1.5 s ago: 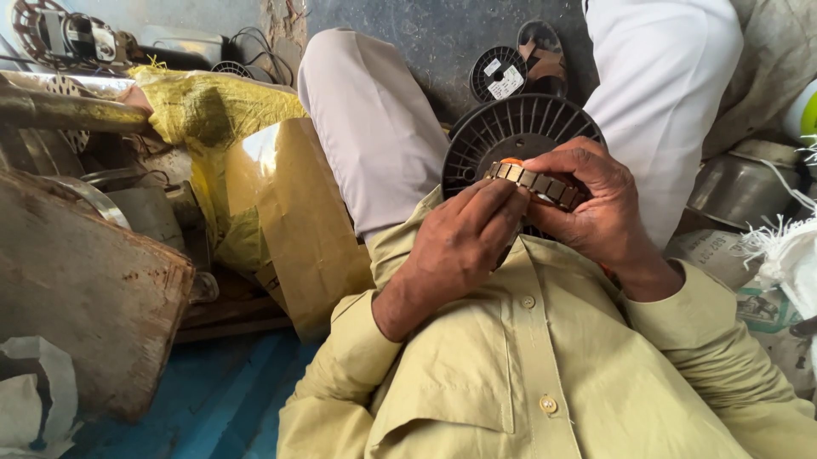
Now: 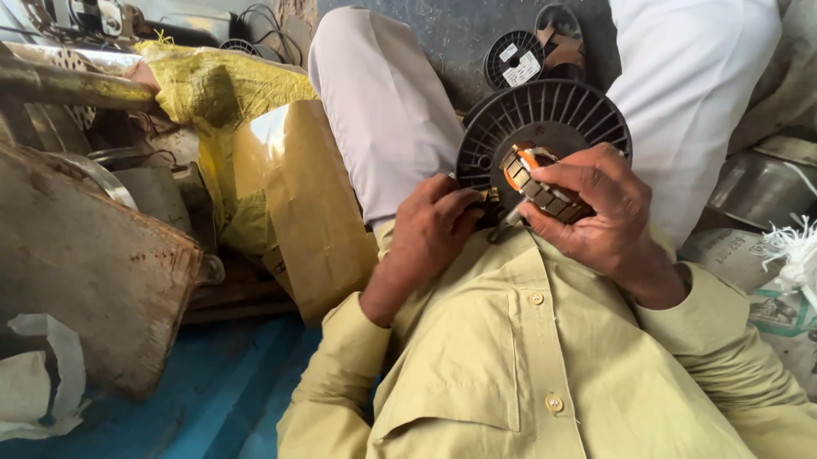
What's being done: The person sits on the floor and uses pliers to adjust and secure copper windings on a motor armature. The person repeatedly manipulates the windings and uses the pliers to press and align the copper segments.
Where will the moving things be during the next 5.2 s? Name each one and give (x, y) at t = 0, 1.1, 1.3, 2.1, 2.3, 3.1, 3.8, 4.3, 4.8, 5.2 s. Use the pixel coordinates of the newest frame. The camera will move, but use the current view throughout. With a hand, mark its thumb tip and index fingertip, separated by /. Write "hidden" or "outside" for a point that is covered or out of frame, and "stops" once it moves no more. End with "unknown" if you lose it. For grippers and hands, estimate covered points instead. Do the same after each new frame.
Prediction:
motor armature with copper windings and shaft: (544, 186) (604, 216) stops
orange-handled scissors: hidden hidden hidden (646, 274) (643, 282) (601, 259) (623, 237) (596, 195) (581, 178) (581, 178)
small folded insulation strip: (490, 195) (497, 182) (515, 193) (574, 187) (586, 194) (584, 196) (571, 200) (502, 218) hidden hidden
left hand: (475, 213)/(475, 198) (482, 183)/(488, 158) (500, 181)/(497, 147) (563, 181)/(540, 134) (576, 187)/(553, 136) (570, 191)/(554, 144) (563, 191)/(556, 147) (552, 214)/(553, 203) (569, 228)/(572, 210) (553, 223)/(554, 209)
right hand: (524, 204)/(543, 172) (608, 257)/(616, 234) (601, 272)/(593, 251) (648, 293)/(645, 243) (635, 308)/(640, 236) (594, 291)/(596, 221) (624, 258)/(623, 202) (619, 221)/(614, 194) (587, 224)/(586, 205) (574, 222)/(576, 207)

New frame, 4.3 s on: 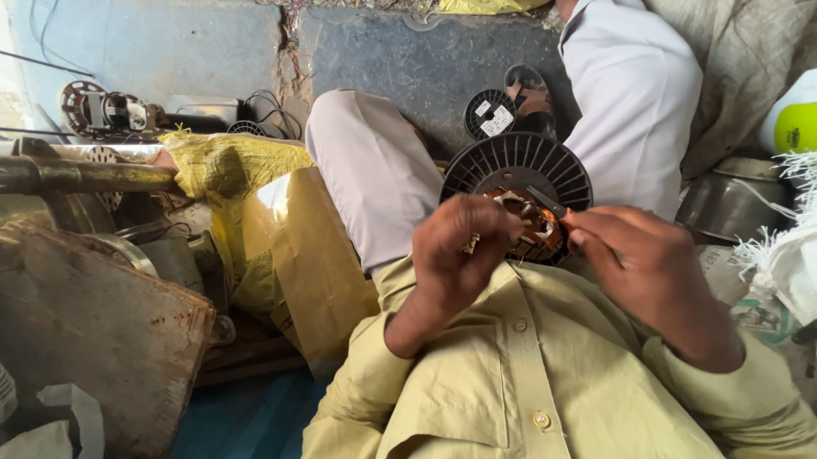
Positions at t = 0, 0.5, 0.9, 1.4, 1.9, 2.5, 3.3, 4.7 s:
motor armature with copper windings and shaft: (531, 227) (531, 227) (531, 227) (531, 227) (523, 203) (540, 181) (539, 187) (520, 194)
orange-handled scissors: (559, 214) (539, 201) (539, 201) (539, 201) hidden hidden hidden hidden
left hand: (515, 235)/(512, 225) (529, 245)/(524, 229) (518, 243)/(515, 230) (519, 244)/(518, 235) (475, 235)/(474, 231) (519, 226)/(526, 205) (525, 233)/(533, 202) (435, 207)/(438, 199)
right hand: (586, 236)/(575, 212) (552, 241)/(548, 224) (538, 240)/(537, 227) (535, 227)/(526, 228) (524, 221)/(539, 190) (531, 218)/(539, 186) (529, 215)/(538, 184) (514, 210)/(522, 172)

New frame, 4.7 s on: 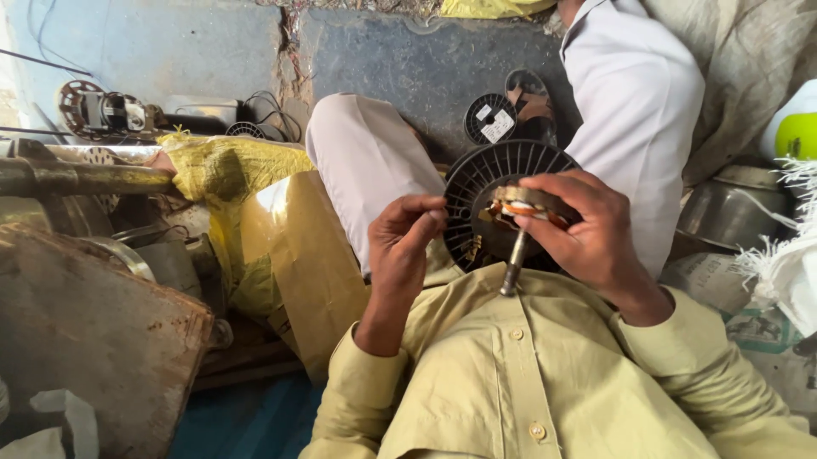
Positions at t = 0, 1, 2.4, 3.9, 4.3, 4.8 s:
left hand: (438, 209)/(442, 202) (517, 213)/(518, 204) (526, 237)/(536, 206) (492, 223)/(494, 207) (515, 232)/(533, 209) (441, 209)/(447, 195)
right hand: (519, 214)/(528, 177) (531, 226)/(537, 188) (529, 224)/(536, 186) (529, 229)/(532, 191) (536, 234)/(544, 195) (533, 241)/(541, 197)

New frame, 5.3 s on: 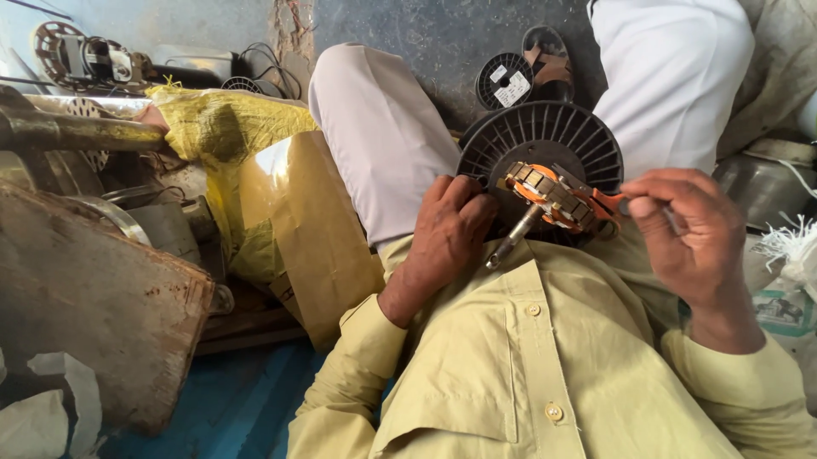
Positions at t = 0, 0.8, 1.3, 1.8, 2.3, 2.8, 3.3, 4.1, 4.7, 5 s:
orange-handled scissors: (597, 200) (595, 199) (594, 199) (598, 272) (575, 258) (639, 202) (611, 220) stops
small folded insulation strip: hidden hidden (491, 195) (545, 212) (556, 215) (531, 207) hidden hidden (495, 213) (495, 213)
left hand: (491, 214)/(497, 203) (495, 192)/(500, 181) (475, 191)/(481, 176) (530, 207)/(517, 165) (541, 210)/(527, 171) (516, 200)/(520, 170) (545, 227)/(549, 214) (559, 232)/(566, 218) (563, 249)/(568, 231) (558, 264)/(562, 246)
right hand: (629, 198)/(629, 182) (562, 225)/(571, 178) (608, 225)/(601, 191) (599, 305)/(599, 232) (582, 286)/(575, 230) (640, 224)/(648, 169) (606, 240)/(613, 206) (577, 233)/(583, 216) (575, 242)/(580, 230) (570, 252)/(575, 246)

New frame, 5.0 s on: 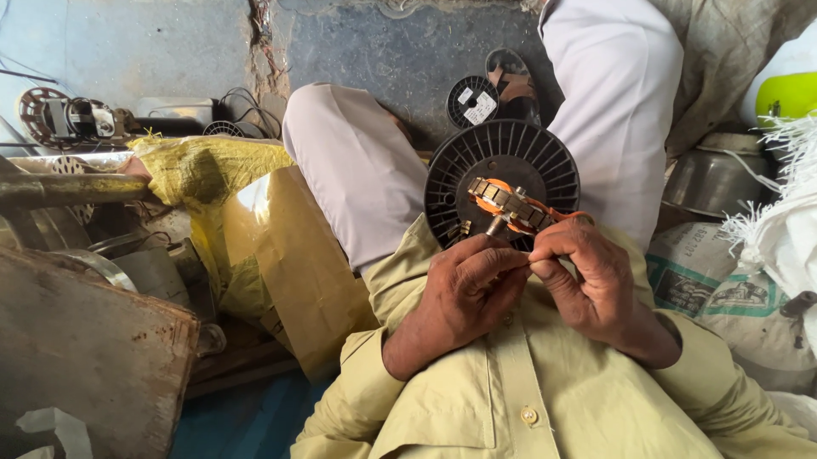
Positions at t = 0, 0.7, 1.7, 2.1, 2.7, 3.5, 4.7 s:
left hand: (525, 272)/(524, 255) (497, 225)/(500, 210) (500, 243)/(513, 210) (500, 245)/(512, 219) (501, 240)/(507, 223) (399, 221)/(368, 187) (388, 315)/(390, 316)
right hand: (534, 260)/(538, 254) (524, 232)/(527, 191) (527, 224)/(524, 193) (525, 230)/(521, 195) (527, 230)/(523, 192) (538, 240)/(535, 190) (521, 230)/(521, 188)

